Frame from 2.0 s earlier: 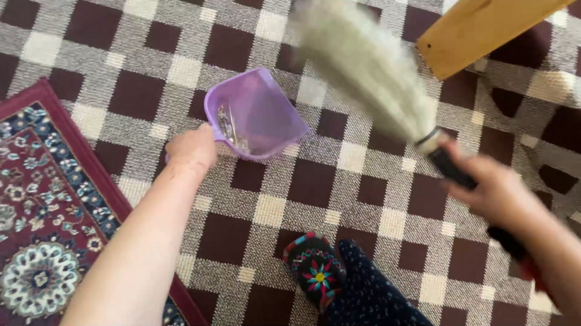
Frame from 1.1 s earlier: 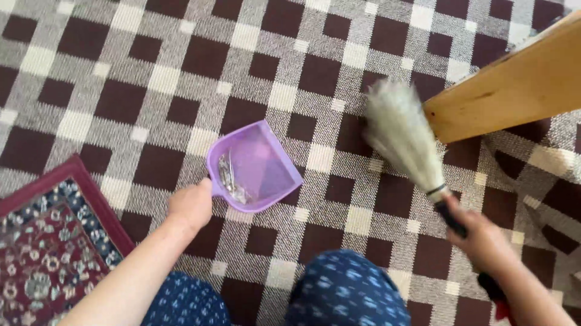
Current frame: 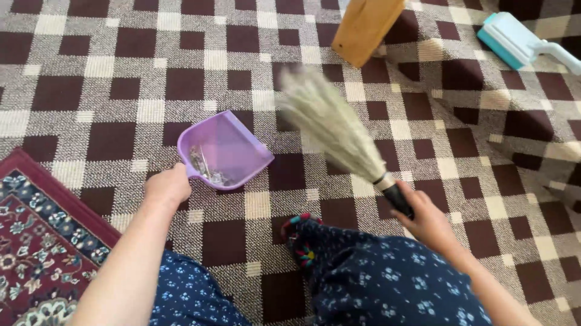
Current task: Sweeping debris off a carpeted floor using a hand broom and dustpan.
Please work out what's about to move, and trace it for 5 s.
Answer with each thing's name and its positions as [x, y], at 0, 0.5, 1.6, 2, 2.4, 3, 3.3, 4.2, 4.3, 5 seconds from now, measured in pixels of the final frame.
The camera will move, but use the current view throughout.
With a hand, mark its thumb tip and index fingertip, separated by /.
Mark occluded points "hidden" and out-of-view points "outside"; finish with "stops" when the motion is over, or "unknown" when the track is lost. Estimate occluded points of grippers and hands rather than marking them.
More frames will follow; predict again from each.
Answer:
purple plastic dustpan: [221, 152] [224, 154] [235, 143] stops
straw hand broom with black handle: [369, 166] [250, 42] stops
left hand: [181, 184]/[179, 176] [206, 182]/[189, 183] [168, 153]/[174, 158] [176, 154]/[182, 159] stops
right hand: [392, 214]/[398, 181] [367, 110]/[371, 106] [260, 121]/[257, 117] [263, 116]/[261, 117] [266, 113]/[264, 108] [264, 115]/[263, 109] [263, 113]/[264, 111] [246, 130]/[242, 127] [260, 112]/[259, 110] [293, 64]/[296, 64]

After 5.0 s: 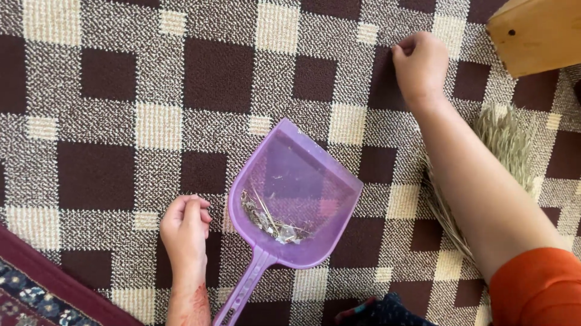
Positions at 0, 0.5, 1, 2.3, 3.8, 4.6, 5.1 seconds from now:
right hand: [396, 46]/[401, 47] [419, 41]/[418, 47] [401, 60]/[403, 44] [408, 44]/[413, 41] [336, 151]/[333, 150] [328, 156]/[326, 152] [375, 45]/[385, 33]

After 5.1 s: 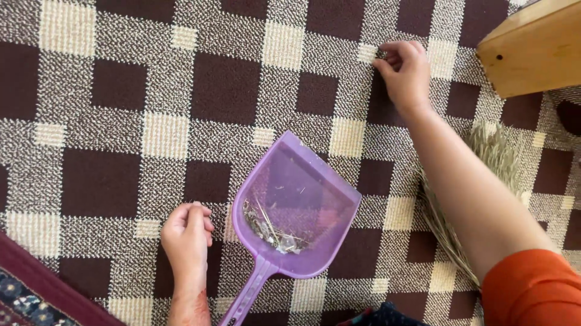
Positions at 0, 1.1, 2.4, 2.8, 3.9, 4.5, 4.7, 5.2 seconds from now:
purple plastic dustpan: [290, 212] [290, 212] [292, 221] [292, 222] [312, 249] [318, 250] [314, 242] [231, 188]
straw hand broom with black handle: [458, 252] [458, 252] outside outside [555, 295] [539, 310] [447, 298] [425, 181]
left hand: [197, 205]/[208, 211] [185, 215]/[192, 213] [238, 256]/[231, 244] [239, 254]/[231, 242] [227, 270]/[253, 231] [231, 265]/[257, 230] [230, 257]/[253, 227] [192, 240]/[180, 217]
right hand: [377, 61]/[386, 51] [444, 217]/[469, 181] [538, 292]/[560, 256] [571, 282]/outside outside/[544, 295] outside outside [437, 281]/[471, 241]

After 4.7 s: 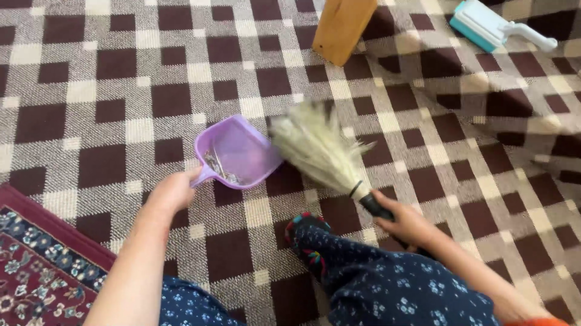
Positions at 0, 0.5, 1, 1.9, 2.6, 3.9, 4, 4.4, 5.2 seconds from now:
purple plastic dustpan: [234, 154] [176, 131] [124, 158] hidden hidden hidden hidden [184, 178] [184, 178]
straw hand broom with black handle: [348, 178] [303, 115] [211, 113] [211, 113] [211, 113] [239, 118] [244, 121] [248, 132] [235, 136]
white and teal handheld carpet sweeper: [482, 25] [482, 25] [482, 25] [482, 25] [482, 29] [452, 162] [468, 146] [370, 226] [394, 144]
left hand: [191, 193]/[203, 173] [164, 191]/[154, 180] [144, 192]/[143, 196] [350, 158]/[333, 145] [355, 151]/[342, 145] [345, 191]/[338, 182] [341, 219]/[334, 211] [332, 232]/[326, 225] [288, 223]/[280, 211]
right hand: [378, 224]/[375, 190] [319, 154]/[322, 121] [303, 133]/[298, 116] [492, 110]/[494, 103] [512, 55]/[522, 51] [485, 192]/[471, 178] [492, 175]/[483, 161] [432, 239]/[409, 223] [423, 172]/[417, 153]

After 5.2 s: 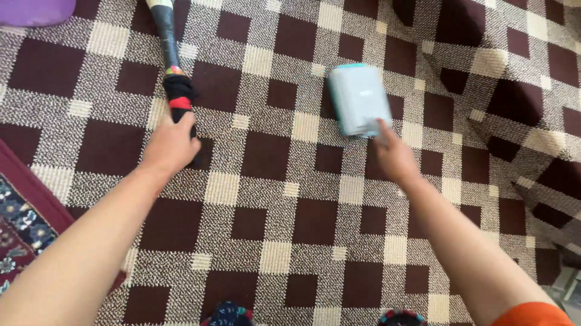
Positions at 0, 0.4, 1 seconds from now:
straw hand broom with black handle: [161, 7] [159, 21] [159, 21]
white and teal handheld carpet sweeper: [360, 100] [400, 99] [361, 101]
left hand: [196, 140]/[192, 122] [265, 123]/[259, 119] [303, 112]/[305, 109]
right hand: [379, 142]/[381, 119] [405, 137]/[412, 118] [372, 145]/[377, 123]

